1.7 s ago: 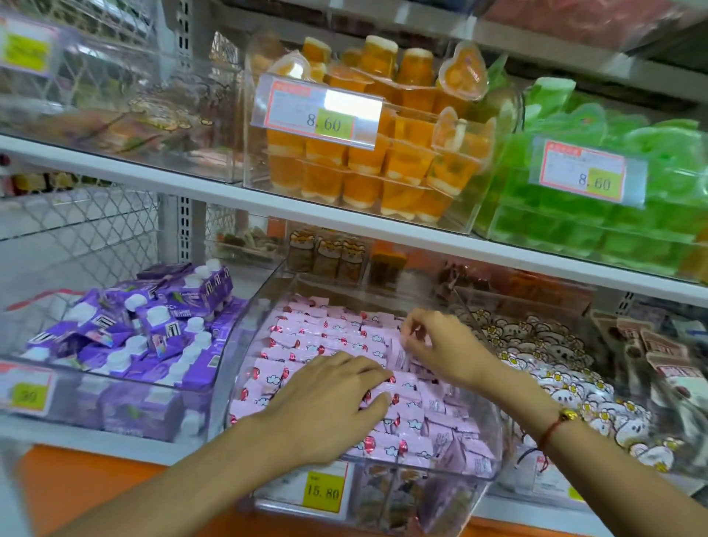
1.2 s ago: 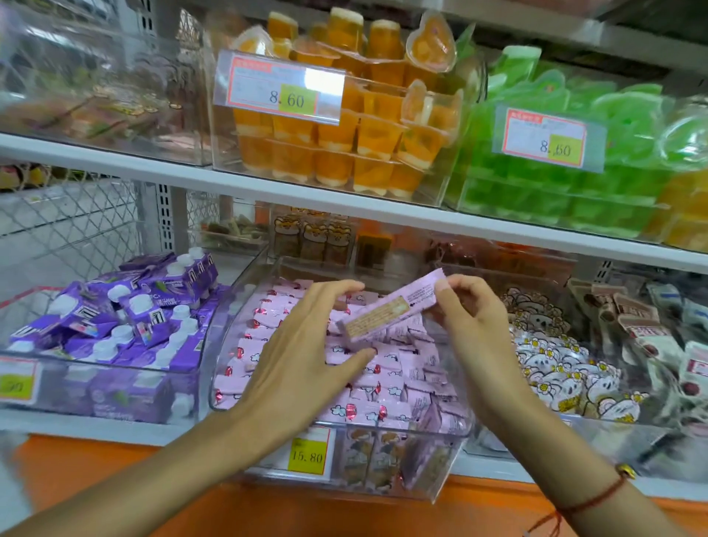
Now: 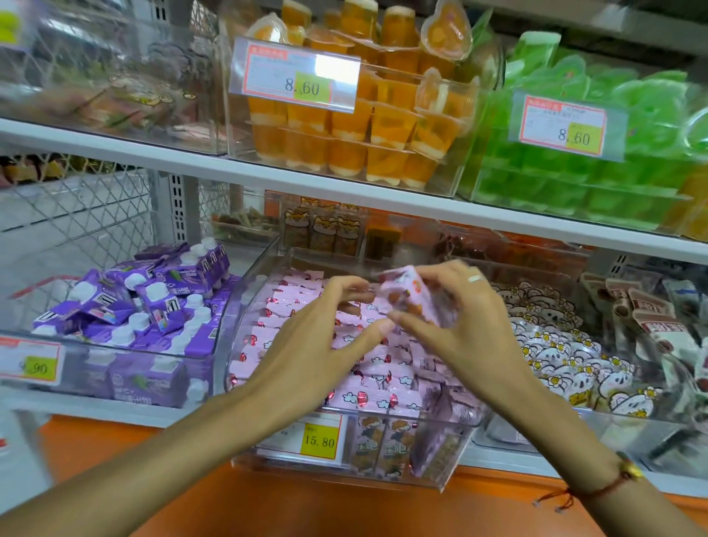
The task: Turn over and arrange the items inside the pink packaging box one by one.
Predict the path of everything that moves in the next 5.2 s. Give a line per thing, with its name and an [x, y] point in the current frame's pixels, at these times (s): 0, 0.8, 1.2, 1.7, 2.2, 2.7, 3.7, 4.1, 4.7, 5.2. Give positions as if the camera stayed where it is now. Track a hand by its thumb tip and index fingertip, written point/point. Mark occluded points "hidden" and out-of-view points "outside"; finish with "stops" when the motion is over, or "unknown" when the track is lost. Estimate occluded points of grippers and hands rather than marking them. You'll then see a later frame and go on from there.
pink snack bar packet: hidden hidden hidden [386, 301] [356, 280] [398, 296] [441, 284] [406, 281] hidden hidden
left hand: [392, 323]/[381, 286] [359, 345]/[368, 329] [376, 304]/[388, 295] [391, 271]/[385, 275] [308, 253]/[315, 251] [370, 262]/[370, 266] [369, 325]/[371, 294] [376, 346]/[372, 324] [374, 341]/[372, 321] [381, 297]/[382, 296]
right hand: [386, 314]/[396, 278] [391, 324]/[389, 340] [385, 361]/[372, 330] [386, 359]/[373, 330] [396, 330]/[386, 318] [417, 303]/[401, 318] [448, 289]/[466, 259] [405, 284]/[412, 259] [379, 335]/[378, 310] [398, 347]/[393, 339]

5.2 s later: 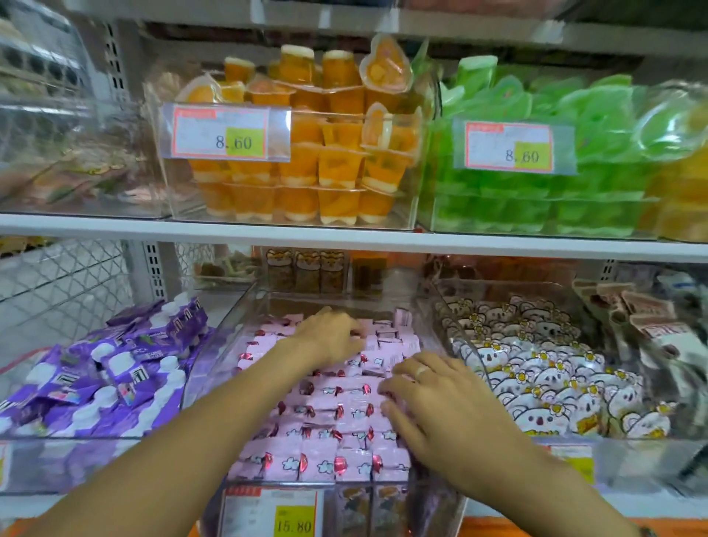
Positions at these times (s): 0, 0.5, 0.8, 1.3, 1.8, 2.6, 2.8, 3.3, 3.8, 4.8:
pink snack bar packet: hidden [368, 337] [356, 303] [374, 334] [357, 324] [384, 319] [373, 334] hidden hidden hidden
left hand: [363, 335]/[366, 332] [367, 334]/[366, 333] [335, 276]/[333, 275] [325, 314]/[338, 318] [368, 339]/[332, 287] [326, 383]/[334, 363] [326, 380]/[334, 363] [337, 342]/[343, 326] [371, 328]/[370, 329] [303, 331]/[319, 333]
right hand: [378, 396]/[375, 385] [384, 394]/[377, 391] [383, 389]/[374, 382] [379, 347]/[378, 326] [369, 365]/[359, 329] [389, 320]/[393, 297] [372, 335]/[370, 333] [365, 406]/[365, 388] [371, 413]/[371, 399] [366, 370]/[369, 359]

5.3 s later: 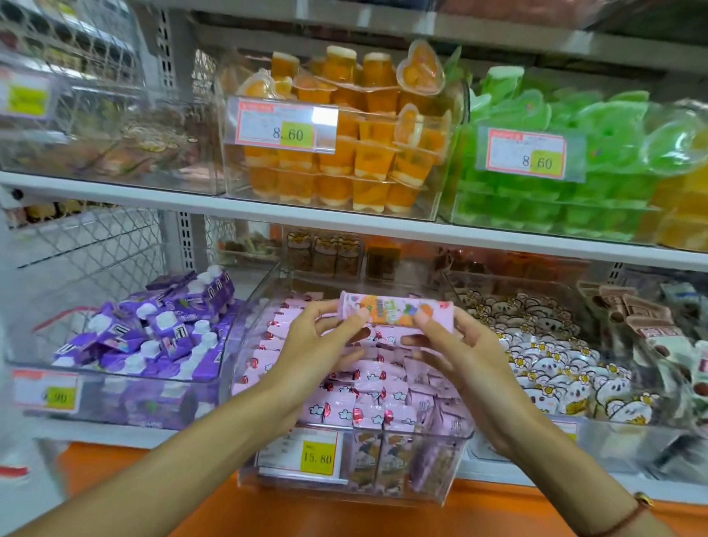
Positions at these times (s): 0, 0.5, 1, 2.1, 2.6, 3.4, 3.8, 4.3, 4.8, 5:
pink snack bar packet: [396, 311] [394, 280] [385, 287] [373, 290] hidden hidden hidden hidden hidden hidden
pink snack bar packet: hidden hidden hidden hidden hidden hidden [381, 300] [389, 282] [399, 302] [406, 288]
left hand: [365, 311]/[353, 304] [396, 302]/[395, 266] [396, 296]/[383, 281] [379, 294]/[379, 277] [382, 303]/[383, 307] [379, 310]/[382, 302] [386, 290]/[382, 291] [356, 269]/[364, 267] [387, 295]/[385, 284] [386, 298]/[385, 299]
right hand: [421, 313]/[407, 307] [398, 292]/[403, 268] [432, 329]/[424, 316] [378, 349]/[369, 332] [384, 355]/[377, 343] [389, 357]/[379, 347] [388, 357]/[378, 346] [394, 319]/[406, 269] [424, 283]/[419, 285] [419, 291]/[427, 269]

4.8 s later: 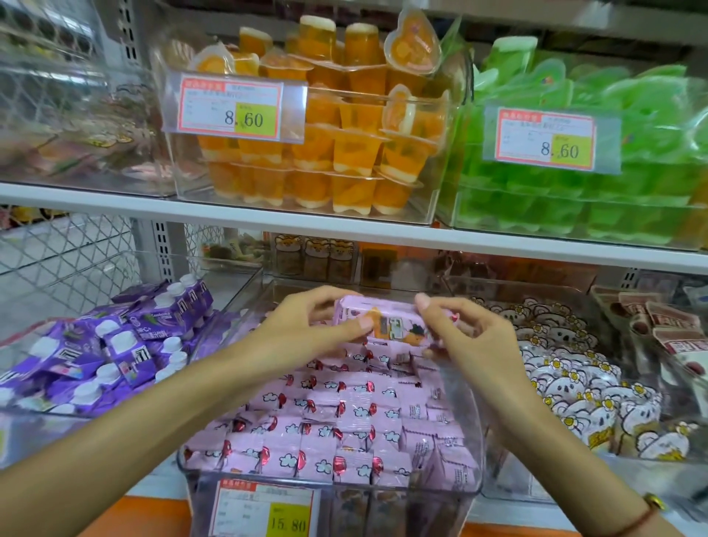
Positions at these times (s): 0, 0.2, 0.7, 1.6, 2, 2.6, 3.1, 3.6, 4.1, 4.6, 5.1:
pink snack bar packet: [389, 322] [398, 305] [362, 280] [403, 284] [392, 295] hidden hidden hidden hidden hidden hidden
pink snack bar packet: hidden hidden hidden hidden hidden hidden hidden [419, 505] [419, 506] [468, 397] [443, 413]
left hand: [374, 316]/[374, 299] [374, 317]/[375, 316] [372, 288]/[359, 261] [365, 311]/[370, 282] [354, 318]/[343, 330] [346, 314]/[363, 306] [372, 314]/[372, 317] [405, 451]/[403, 401] [403, 458]/[416, 420] [480, 454]/[448, 355] [404, 361]/[420, 402]
right hand: [419, 300]/[414, 301] [413, 310]/[423, 281] [387, 365]/[371, 342] [399, 286]/[407, 268] [395, 292]/[406, 276] [388, 322]/[383, 330] [401, 402]/[382, 383] [400, 427]/[394, 410] [420, 480]/[409, 456] [529, 340]/[509, 352] [493, 353]/[444, 366]

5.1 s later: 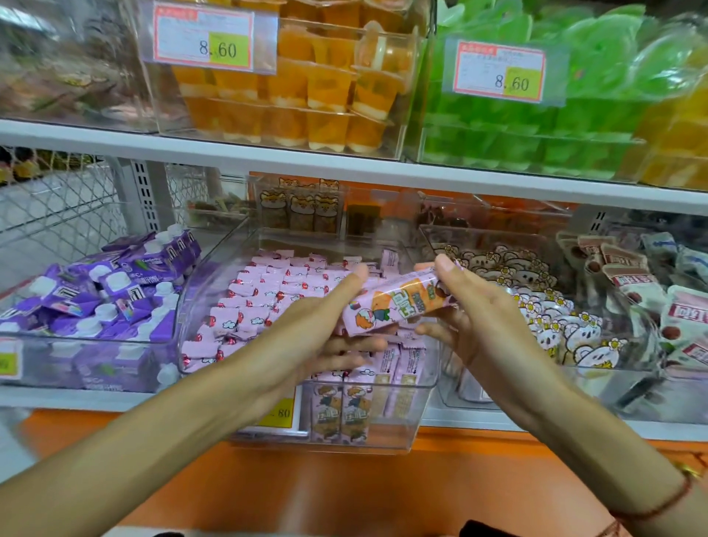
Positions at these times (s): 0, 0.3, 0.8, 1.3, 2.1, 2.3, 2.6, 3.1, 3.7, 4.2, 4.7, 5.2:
pink snack bar packet: [396, 301] [390, 277] [398, 315] [381, 374] [399, 402] [399, 402] [399, 402] [399, 402] [399, 402] [405, 400] [386, 378] [389, 399]
pink snack bar packet: hidden hidden hidden hidden hidden hidden [395, 309] [380, 291] [379, 278] [386, 359] hidden hidden
left hand: [368, 269]/[387, 314] [378, 280]/[381, 281] [397, 337]/[394, 295] [359, 365]/[360, 352] [417, 400]/[408, 356] [390, 346]/[386, 335] [367, 342]/[368, 320] [374, 283]/[395, 325] [363, 277]/[359, 262] [402, 344]/[394, 315] [373, 328]/[384, 332] [379, 341]/[384, 339]
right hand: [442, 258]/[405, 277] [442, 265]/[407, 289] [396, 307]/[391, 275] [378, 357]/[384, 334] [377, 332]/[373, 318] [380, 324]/[382, 328] [418, 260]/[417, 268] [436, 241]/[403, 260] [413, 290]/[429, 275] [394, 363]/[388, 345] [385, 323]/[385, 328] [393, 301]/[383, 296]

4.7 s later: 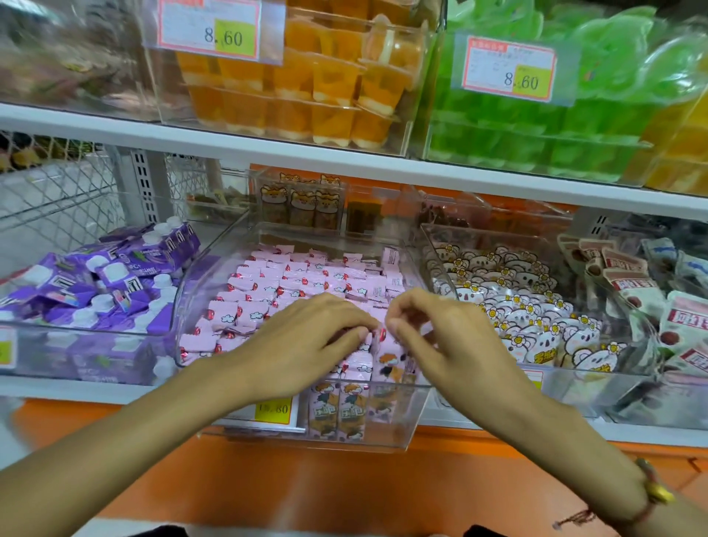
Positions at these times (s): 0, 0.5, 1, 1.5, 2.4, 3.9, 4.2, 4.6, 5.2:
pink snack bar packet: [386, 376] [390, 398] stops
pink snack bar packet: hidden hidden [388, 312] [393, 288] [382, 267] [385, 306] [383, 330] hidden hidden
left hand: [373, 326]/[384, 331] [380, 339]/[384, 337] [393, 349]/[384, 335] [393, 344]/[381, 332] [362, 254]/[374, 282] [378, 341]/[368, 321] [378, 341]/[367, 321] [373, 331]/[386, 303] [372, 324]/[387, 309]
right hand: [385, 321]/[386, 326] [393, 299]/[383, 294] [377, 298]/[381, 301] [401, 248]/[405, 254] [436, 228]/[420, 228] [382, 309]/[369, 286] [376, 317]/[356, 311] [398, 278]/[383, 279] [368, 297]/[372, 299]

